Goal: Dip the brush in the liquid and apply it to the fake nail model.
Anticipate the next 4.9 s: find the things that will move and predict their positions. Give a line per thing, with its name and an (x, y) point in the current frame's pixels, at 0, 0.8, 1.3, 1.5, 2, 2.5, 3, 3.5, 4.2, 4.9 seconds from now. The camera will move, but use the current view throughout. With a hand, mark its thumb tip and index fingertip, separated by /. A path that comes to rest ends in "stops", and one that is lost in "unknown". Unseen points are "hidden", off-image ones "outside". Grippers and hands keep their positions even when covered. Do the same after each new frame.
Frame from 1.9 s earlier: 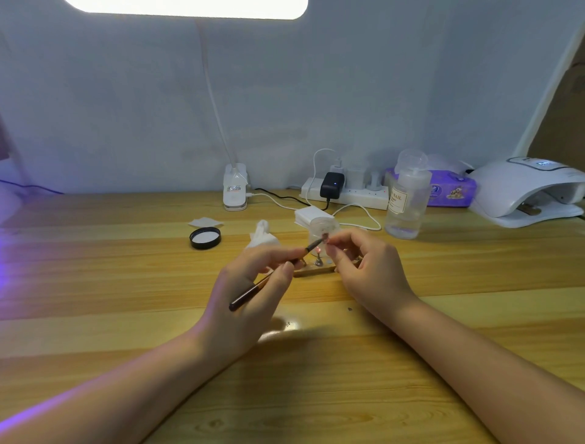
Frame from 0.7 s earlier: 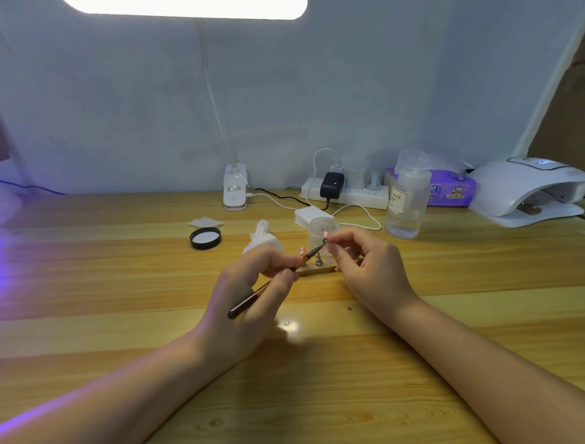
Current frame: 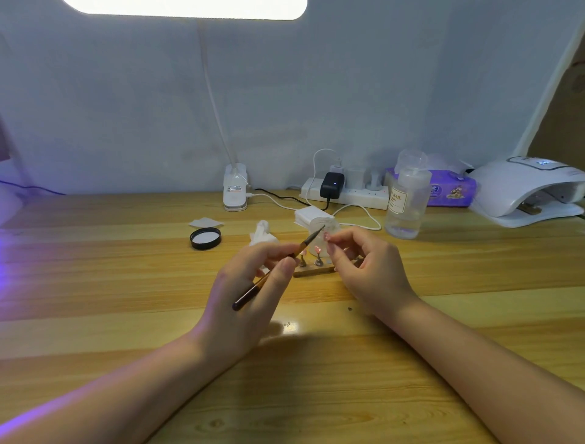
brown-handled nail brush: (279, 267) (277, 268) (276, 265) (274, 276) (271, 271) (269, 266) (268, 264) (270, 266) (267, 264) (279, 268)
pink fake nail on metal stand: (328, 240) (329, 240) (329, 241) (328, 239) (329, 238) (332, 238) (327, 249) (329, 254) (322, 255) (322, 255)
left hand: (291, 262)/(303, 248) (289, 259)/(301, 245) (285, 257)/(301, 245) (284, 263)/(303, 258) (279, 258)/(298, 253) (279, 255)/(295, 248) (278, 252)/(295, 246) (279, 253)/(295, 246) (278, 253)/(291, 244) (294, 263)/(302, 255)
right hand: (329, 245)/(323, 239) (330, 246)/(323, 241) (328, 246)/(323, 243) (327, 248)/(322, 244) (327, 245)/(324, 244) (330, 244)/(328, 242) (321, 250)/(325, 257) (329, 253)/(328, 257) (336, 256)/(346, 265) (329, 253)/(329, 254)

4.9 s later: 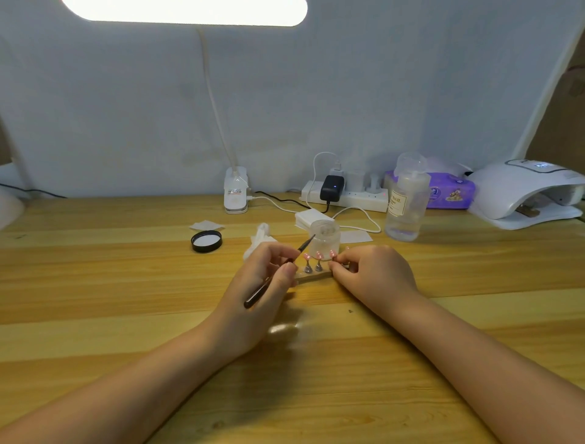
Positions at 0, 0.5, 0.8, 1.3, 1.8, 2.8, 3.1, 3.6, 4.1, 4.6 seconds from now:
brown-handled nail brush: (280, 271) (274, 259) (279, 231) (306, 200) (320, 204) (305, 189) (299, 188) (270, 235) (282, 279) (281, 281)
pink fake nail on metal stand: (334, 257) (332, 258) (331, 260) (325, 259) (309, 277) (329, 261) (330, 256) (328, 249) stops
left hand: (295, 266)/(303, 258) (290, 251)/(294, 241) (294, 227)/(301, 220) (315, 201)/(315, 208) (325, 207)/(323, 213) (310, 183)/(312, 193) (301, 184)/(306, 192) (293, 227)/(296, 221) (299, 268)/(306, 258) (300, 270)/(309, 262)
right hand: (330, 256)/(329, 256) (331, 257)/(330, 260) (330, 260)/(328, 261) (322, 262)/(324, 265) (308, 278)/(303, 275) (325, 263)/(326, 265) (327, 259)/(326, 258) (324, 252)/(324, 252) stops

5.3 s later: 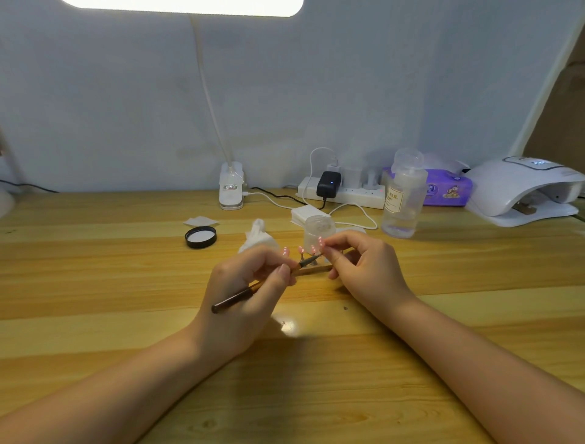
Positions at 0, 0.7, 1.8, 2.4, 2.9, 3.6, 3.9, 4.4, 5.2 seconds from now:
brown-handled nail brush: (268, 282) (264, 270) (267, 274) (266, 274) (270, 275) (274, 275) (275, 278) (272, 277) (270, 272)
left hand: (287, 264)/(298, 265) (285, 259)/(291, 255) (292, 260)/(298, 254) (290, 260)/(298, 264) (291, 262)/(300, 257) (292, 260)/(307, 243) (293, 265)/(305, 249) (289, 262)/(302, 253) (282, 260)/(299, 249)

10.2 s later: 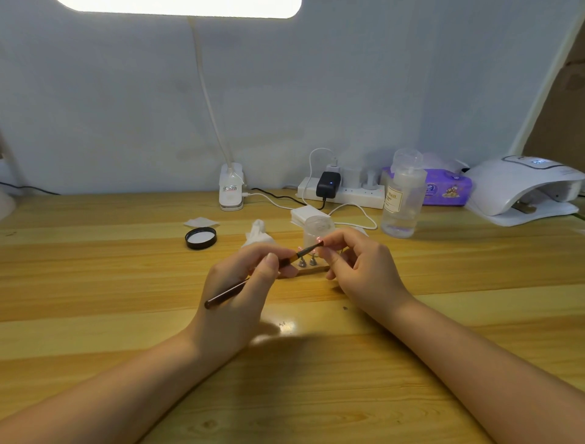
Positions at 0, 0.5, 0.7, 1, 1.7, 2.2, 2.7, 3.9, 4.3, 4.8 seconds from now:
pink fake nail on metal stand: (320, 244) (320, 244) (319, 245) (320, 245) (322, 243) (321, 244) (323, 242) (324, 241) (325, 245) (327, 254)
left hand: (284, 262)/(295, 254) (279, 255)/(298, 242) unknown
right hand: (321, 250)/(317, 247) (320, 249)/(315, 245) (321, 249)/(317, 246) (320, 250)/(317, 247) (323, 249)/(319, 244) (322, 249)/(318, 244) (323, 248)/(319, 244) (324, 244)/(321, 241) (322, 247)/(322, 247) (326, 250)/(329, 260)

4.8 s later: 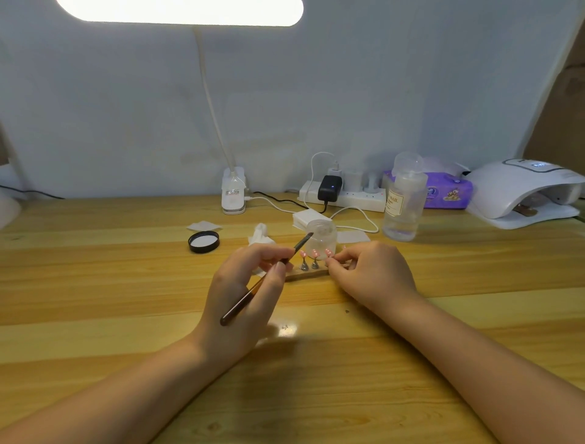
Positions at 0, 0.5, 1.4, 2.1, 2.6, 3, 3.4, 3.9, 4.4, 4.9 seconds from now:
brown-handled nail brush: (267, 278) (264, 276) (309, 187) (314, 201) (306, 192) (301, 194) (299, 196) (269, 209) (278, 275) (277, 274)
pink fake nail on metal stand: hidden (340, 258) (345, 245) (338, 247) (337, 248) (337, 243) (335, 245) (335, 239) (325, 246) (326, 246)
left hand: (283, 262)/(295, 250) (279, 259)/(292, 248) (319, 187)/(321, 199) (326, 203)/(318, 215) (315, 189)/(312, 201) (312, 187)/(308, 201) (307, 194)/(311, 205) (290, 205)/(293, 198) (298, 265)/(305, 251) (300, 262)/(307, 250)
right hand: (327, 253)/(331, 263) (338, 257)/(344, 262) (342, 248)/(341, 248) (336, 247)/(335, 234) (338, 248)/(336, 245) (340, 248)/(336, 243) (337, 250)/(335, 244) (335, 246)/(332, 238) (327, 252)/(322, 246) (325, 252)/(322, 243)

